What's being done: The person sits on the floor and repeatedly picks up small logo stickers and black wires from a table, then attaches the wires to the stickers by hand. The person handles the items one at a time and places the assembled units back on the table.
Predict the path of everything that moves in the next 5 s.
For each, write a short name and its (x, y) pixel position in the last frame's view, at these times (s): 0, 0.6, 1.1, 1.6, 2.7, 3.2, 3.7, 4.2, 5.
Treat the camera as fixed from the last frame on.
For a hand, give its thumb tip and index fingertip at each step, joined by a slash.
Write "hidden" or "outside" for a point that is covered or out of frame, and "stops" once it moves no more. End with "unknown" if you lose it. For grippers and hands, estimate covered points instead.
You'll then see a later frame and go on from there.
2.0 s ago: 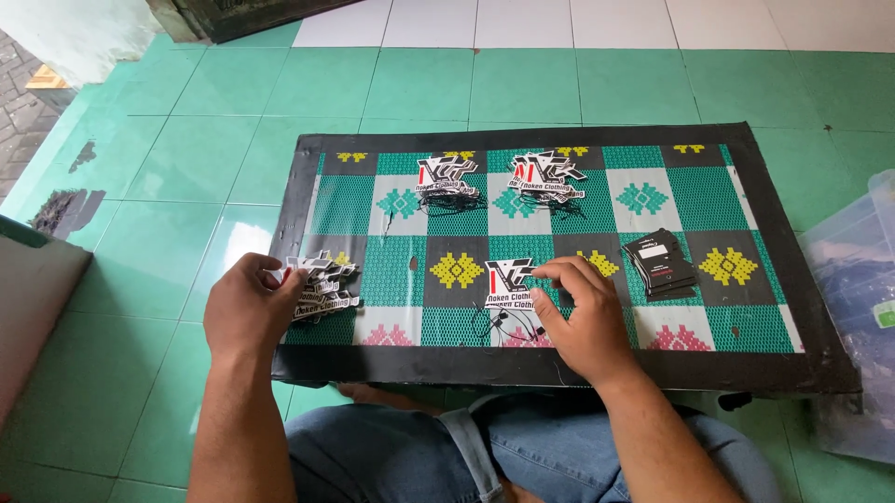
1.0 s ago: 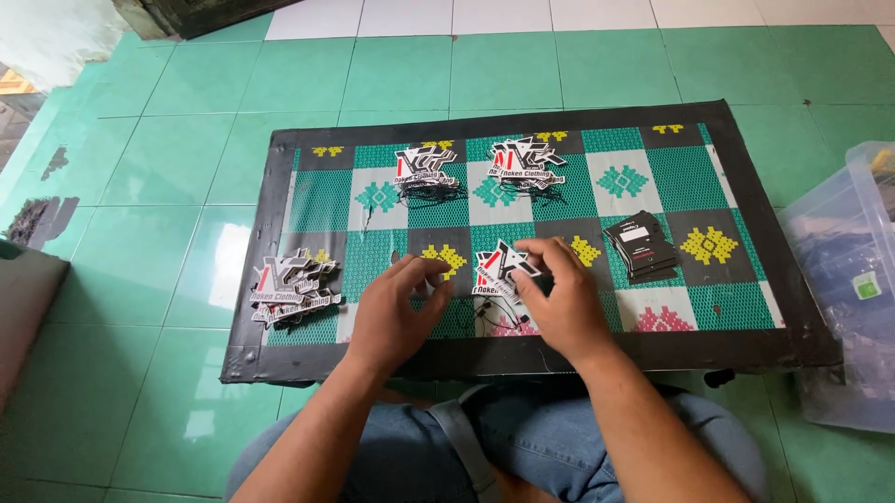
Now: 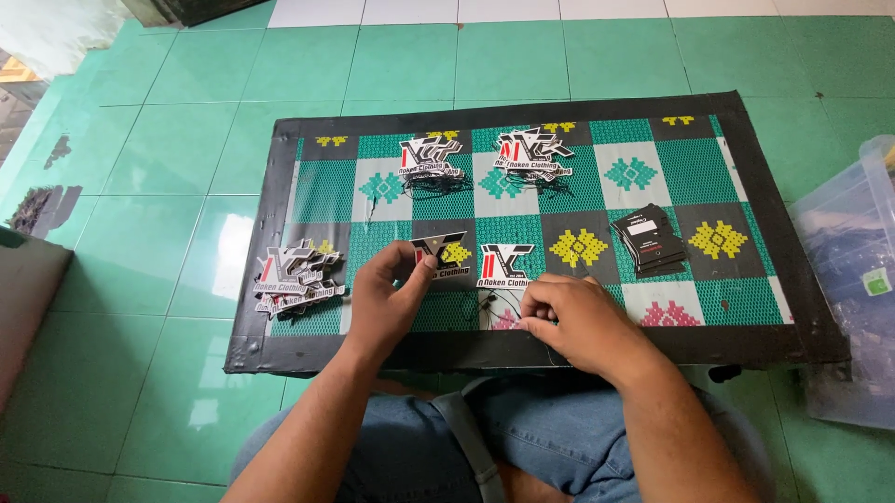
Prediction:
die-cut logo sticker: (442, 257) (447, 266) (510, 328) (461, 279) (511, 314) (498, 297) (470, 284) (484, 297) (489, 296)
thin black wire: (509, 303) (527, 292) (513, 288) (544, 264) hidden hidden (494, 291) hidden hidden
left hand: (427, 259)/(430, 267) (441, 269)/(437, 278) (499, 325)/(496, 320) (450, 281)/(445, 288) (491, 324)/(494, 321) (481, 307)/(484, 305) (475, 297)/(477, 265) (487, 303)/(495, 282) (494, 309)/(497, 288)
right hand: (529, 324)/(531, 324) (545, 273)/(533, 266) (530, 274)/(519, 268) (581, 249)/(565, 246) (491, 308)/(486, 300) (504, 302)/(498, 292) (506, 294)/(502, 296) (509, 291)/(507, 294) (509, 292)/(508, 290)

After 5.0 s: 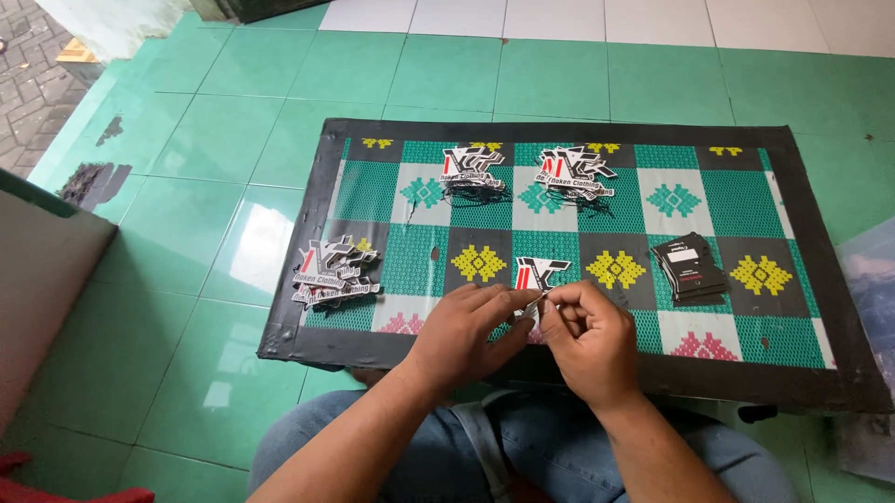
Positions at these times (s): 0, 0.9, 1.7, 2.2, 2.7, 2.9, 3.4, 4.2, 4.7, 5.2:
die-cut logo sticker: (529, 307) (527, 300) (505, 291) (514, 304) (517, 302) (517, 301) (523, 296) (534, 302) stops
left hand: (531, 321)/(538, 301) (527, 315)/(537, 294) (513, 299)/(513, 292) (528, 307)/(523, 300) (530, 308)/(531, 297) (529, 306)/(521, 304) (510, 298)/(535, 287) (531, 314)/(546, 293) (517, 312)/(544, 293) (521, 319)/(540, 296)

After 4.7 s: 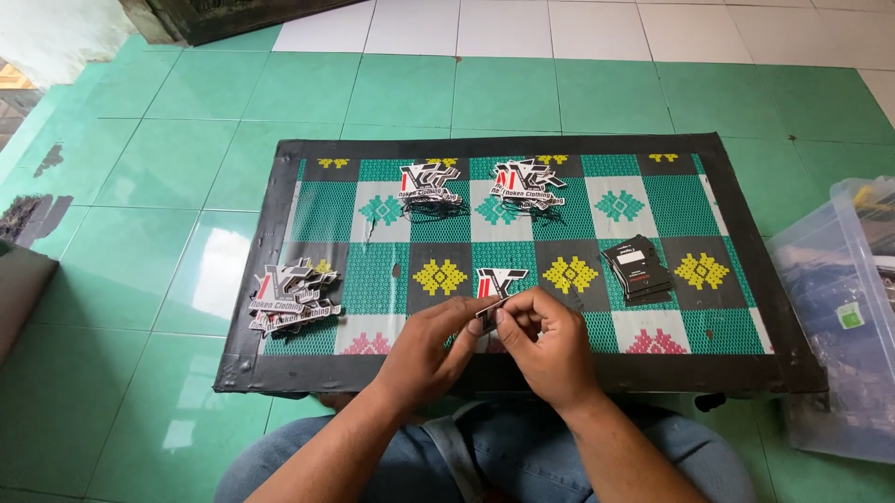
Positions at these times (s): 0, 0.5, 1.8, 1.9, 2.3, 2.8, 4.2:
die-cut logo sticker: (489, 309) (488, 310) (490, 301) (488, 304) (486, 310) (474, 324) (472, 321)
thin black wire: hidden hidden hidden hidden (501, 307) hidden (488, 323)
left hand: (475, 321)/(501, 300) (481, 328)/(499, 304) (473, 312)/(480, 303) (477, 312)/(482, 303) (479, 316)/(488, 311) (479, 333)/(482, 322) (472, 323)/(467, 321)
right hand: (496, 310)/(495, 318) (490, 315)/(492, 322) (497, 312)/(491, 314) (500, 311)/(494, 314) (496, 309)/(507, 304) (492, 323)/(492, 300) (502, 314)/(505, 323)

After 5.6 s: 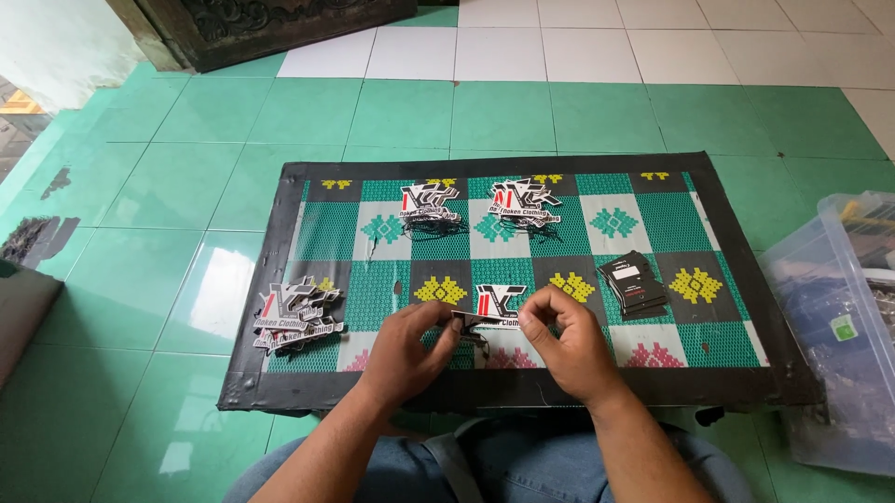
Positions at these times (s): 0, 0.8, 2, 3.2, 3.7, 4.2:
die-cut logo sticker: (473, 321) (469, 316) (473, 314) (466, 312) (453, 314) hidden
thin black wire: (496, 320) (479, 326) (474, 334) (490, 315) (492, 319) (499, 320)
left hand: (457, 325)/(459, 325) (451, 318)/(462, 315) (455, 322)/(462, 308) (447, 320)/(450, 307) (448, 322)/(458, 310) (461, 326)/(468, 316)
right hand: (520, 310)/(519, 319) (489, 345)/(496, 353) (475, 357)/(477, 363) (517, 321)/(518, 324) (525, 311)/(523, 314) (546, 305)/(541, 307)

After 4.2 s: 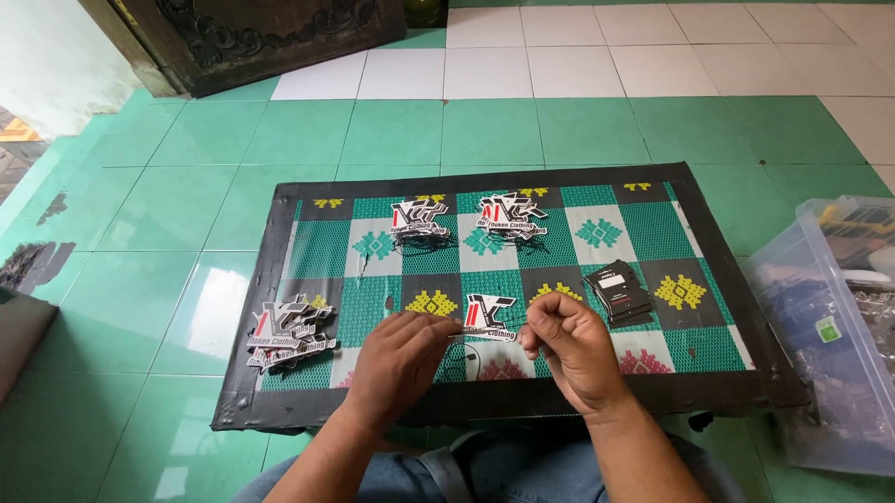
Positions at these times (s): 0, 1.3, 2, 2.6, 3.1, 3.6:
die-cut logo sticker: hidden (453, 332) (468, 341) (479, 340) (483, 341) (426, 317)
left hand: (451, 338)/(457, 328) (436, 329)/(445, 330) (472, 352)/(466, 349) (486, 359)/(480, 337) (485, 363)/(480, 333) (423, 340)/(419, 324)
right hand: (533, 315)/(529, 317) (498, 338)/(489, 341) (480, 347)/(475, 338) (502, 327)/(498, 326) (505, 326)/(502, 318) (494, 331)/(490, 316)

